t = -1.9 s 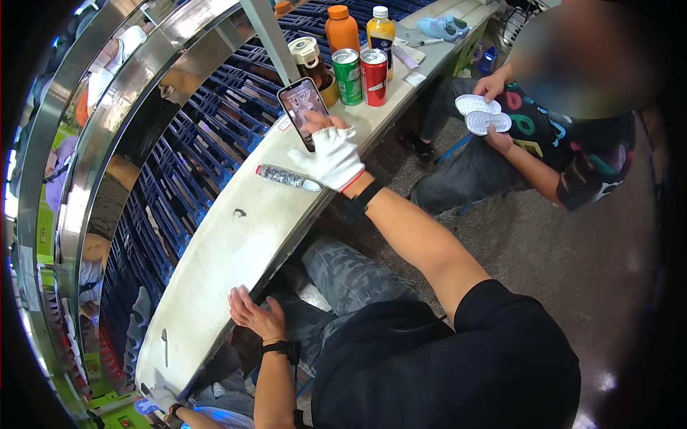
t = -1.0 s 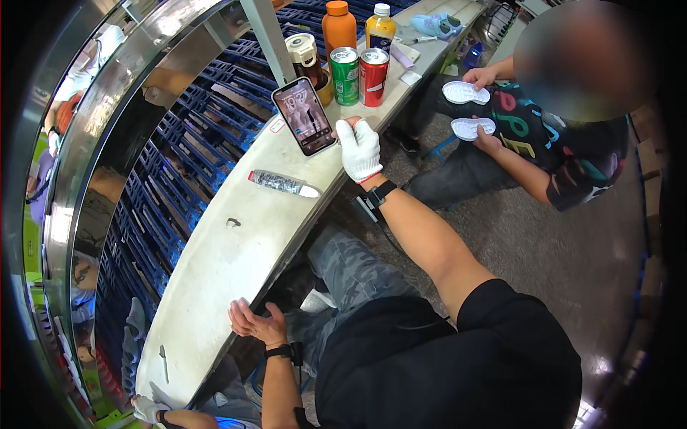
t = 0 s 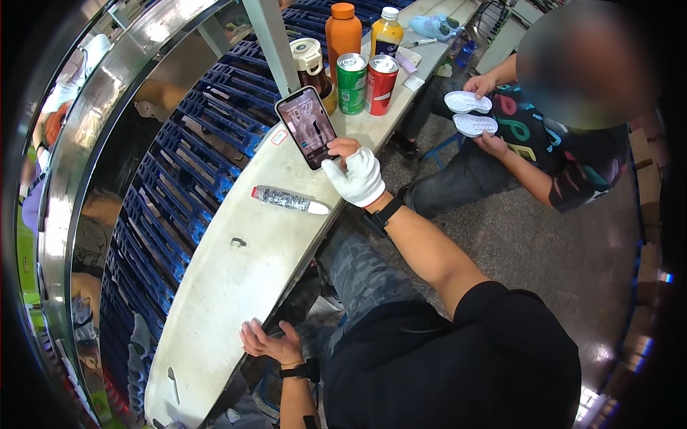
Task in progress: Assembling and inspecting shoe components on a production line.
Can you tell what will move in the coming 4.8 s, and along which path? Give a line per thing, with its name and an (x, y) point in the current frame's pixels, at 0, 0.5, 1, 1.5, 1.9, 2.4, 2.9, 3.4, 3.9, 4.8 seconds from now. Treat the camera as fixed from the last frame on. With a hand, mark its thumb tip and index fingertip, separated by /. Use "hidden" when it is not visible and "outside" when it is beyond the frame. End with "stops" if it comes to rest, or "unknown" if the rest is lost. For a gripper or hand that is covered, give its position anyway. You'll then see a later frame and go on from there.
light blue shoe upper: (141, 334) (141, 334) (141, 334) (141, 334) (141, 334) (141, 334) (144, 317) (140, 308) (225, 334) (214, 339)
left hand: (277, 323)/(252, 321) (278, 324)/(252, 321) (277, 320)/(248, 319) (276, 321)/(248, 320) (276, 327)/(251, 322) (246, 327)/(230, 321) (150, 325)/(127, 320) (145, 318)/(132, 319) (226, 343)/(218, 320) outside/(330, 428)
right hand: (324, 165)/(333, 152) (324, 164)/(334, 153) (323, 163)/(333, 151) (322, 164)/(333, 154) (456, 138)/(428, 134) (482, 135)/(457, 129) (461, 138)/(446, 142) (461, 138)/(449, 143) (452, 137)/(444, 144) (363, 147)/(352, 155)

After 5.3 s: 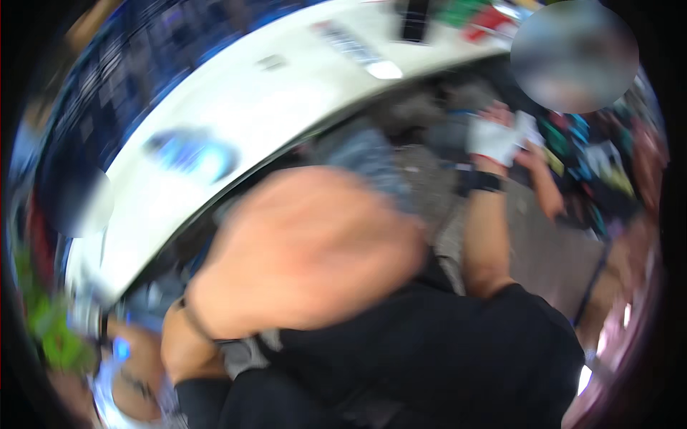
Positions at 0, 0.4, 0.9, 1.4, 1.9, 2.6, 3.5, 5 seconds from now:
light blue shoe upper: (193, 156) (199, 133) (203, 135) (252, 168) (193, 158) (202, 136) (245, 135) (252, 152)
white and purple sole: hidden (536, 151) (321, 90) (314, 99) (502, 79) (547, 113) hidden hidden
white and purple sole: hidden hidden hidden hidden hidden (573, 136) (306, 112) (261, 175)
left hand: (368, 262)/(381, 232) (223, 167)/(226, 126) (220, 126)/(211, 107) (262, 195)/(254, 184) (178, 183)/(156, 174) (185, 144)/(171, 122) (252, 152)/(231, 128) (240, 186)/(231, 198)
right hand: (515, 119)/(501, 108) (523, 154)/(516, 143) (337, 126)/(337, 133) (352, 145)/(355, 112) (526, 98)/(528, 96) (534, 118)/(545, 114) (342, 139)/(321, 138) (264, 182)/(283, 162)

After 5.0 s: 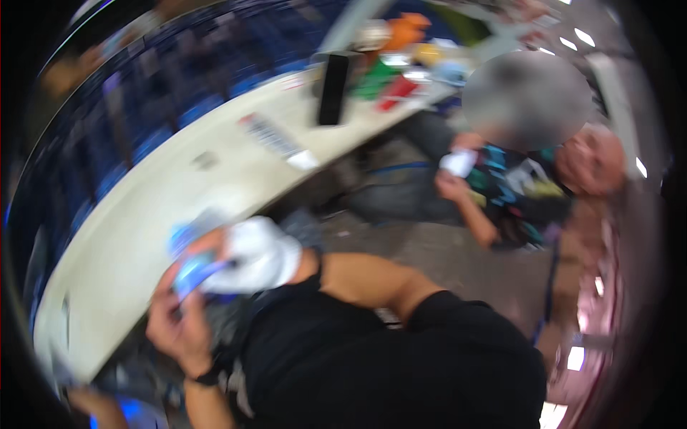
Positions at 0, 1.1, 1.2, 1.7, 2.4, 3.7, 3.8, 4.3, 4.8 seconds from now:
light blue shoe upper: (194, 261) (193, 262) (190, 267) (180, 268) (228, 236) (174, 247) (169, 237) (183, 202) (216, 187)
white and purple sole: (204, 277) (206, 286) (204, 289) (196, 280) (250, 249) (189, 228) (183, 212) (194, 189) (227, 171)
left hand: (188, 287)/(182, 298) (226, 294)/(181, 251) (219, 295)/(183, 258) (197, 288)/(162, 270) (246, 263)/(228, 264) (199, 265)/(163, 229) (199, 253)/(162, 217) (199, 223)/(167, 191) (227, 208)/(202, 173)
right hand: (209, 284)/(221, 266) (213, 295)/(211, 272) (211, 291)/(210, 268) (208, 272)/(207, 253) (242, 278)/(233, 229) (179, 267)/(151, 221) (166, 228)/(155, 207) (180, 167)/(174, 165) (212, 162)/(210, 162)

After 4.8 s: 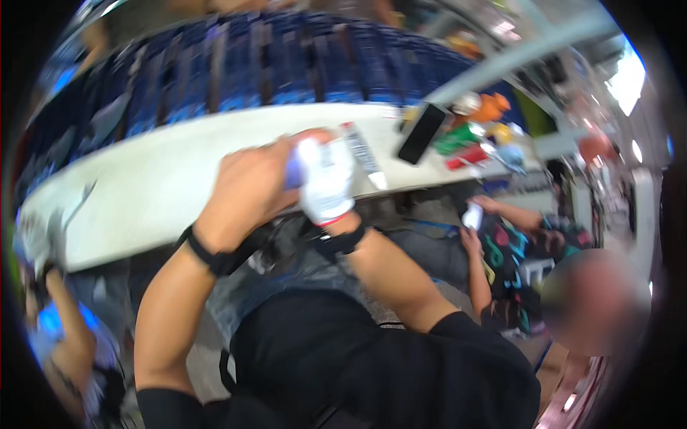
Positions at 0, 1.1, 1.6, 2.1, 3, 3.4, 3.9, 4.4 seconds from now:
light blue shoe upper: (294, 167) (220, 220) (235, 207) hidden hidden hidden hidden hidden
white and purple sole: (309, 159) (226, 241) (247, 226) hidden hidden hidden hidden hidden
light blue shoe upper: (105, 120) (105, 120) (105, 120) (105, 120) (179, 161) (219, 180) (268, 205) (252, 202)
white and purple sole: hidden hidden hidden hidden outside outside (196, 54) (313, 204)
left hand: (293, 189)/(286, 151) (225, 245)/(201, 198) (228, 248)/(198, 196) unknown
right hand: (303, 145)/(298, 145) (237, 237)/(238, 196) (254, 225)/(268, 159) unknown

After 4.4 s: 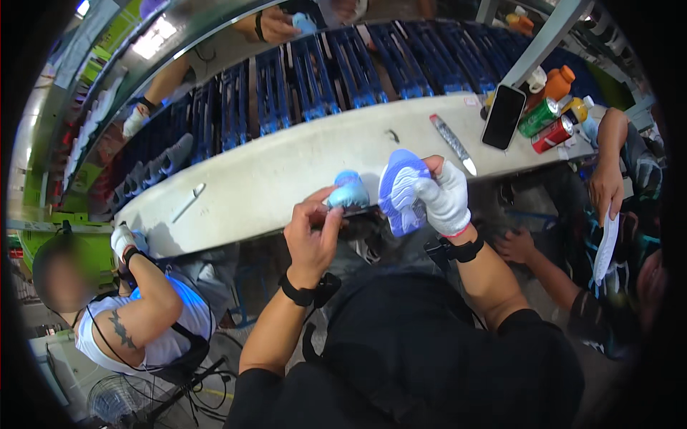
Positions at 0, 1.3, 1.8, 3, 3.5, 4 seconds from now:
light blue shoe upper: (347, 192) (338, 197) (325, 212) (350, 211) (328, 201) (304, 171)
white and purple sole: (404, 193) (332, 227) (331, 230) (375, 234) (362, 212) (350, 162)
left hand: (337, 210)/(330, 201) (335, 240)/(308, 203) (327, 246)/(307, 202) (367, 246)/(353, 228) (328, 230)/(323, 198) (343, 191)/(323, 155)
right hand: (415, 183)/(408, 171) (335, 238)/(352, 222) (341, 233)/(355, 221) (374, 255)/(374, 230) (403, 147)/(382, 160) (342, 150)/(337, 140)

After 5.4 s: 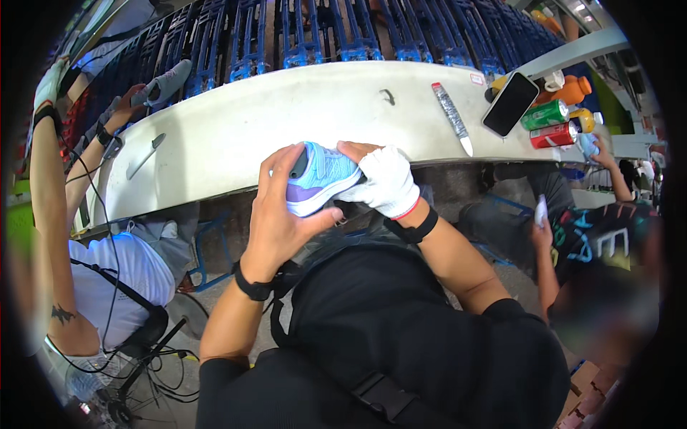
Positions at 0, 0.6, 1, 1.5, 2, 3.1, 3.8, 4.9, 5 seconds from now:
tape-wrapped blade tool with red end: (452, 117) (452, 117) (413, 110) (326, 127) (345, 135) (406, 111) stops
left hand: (332, 213)/(305, 145) (315, 210)/(299, 147) (321, 201)/(307, 139) (319, 204)/(300, 146) (319, 201)/(294, 146) (320, 201)/(294, 165) (317, 211)/(282, 165) (310, 143)/(299, 134) (309, 148)/(297, 140)
right hand: (340, 191)/(345, 149) (333, 190)/(344, 146) (410, 114)/(416, 103) (360, 71)/(331, 91) (387, 89)/(358, 101) (343, 198)/(334, 152) (337, 195)/(344, 130) unknown

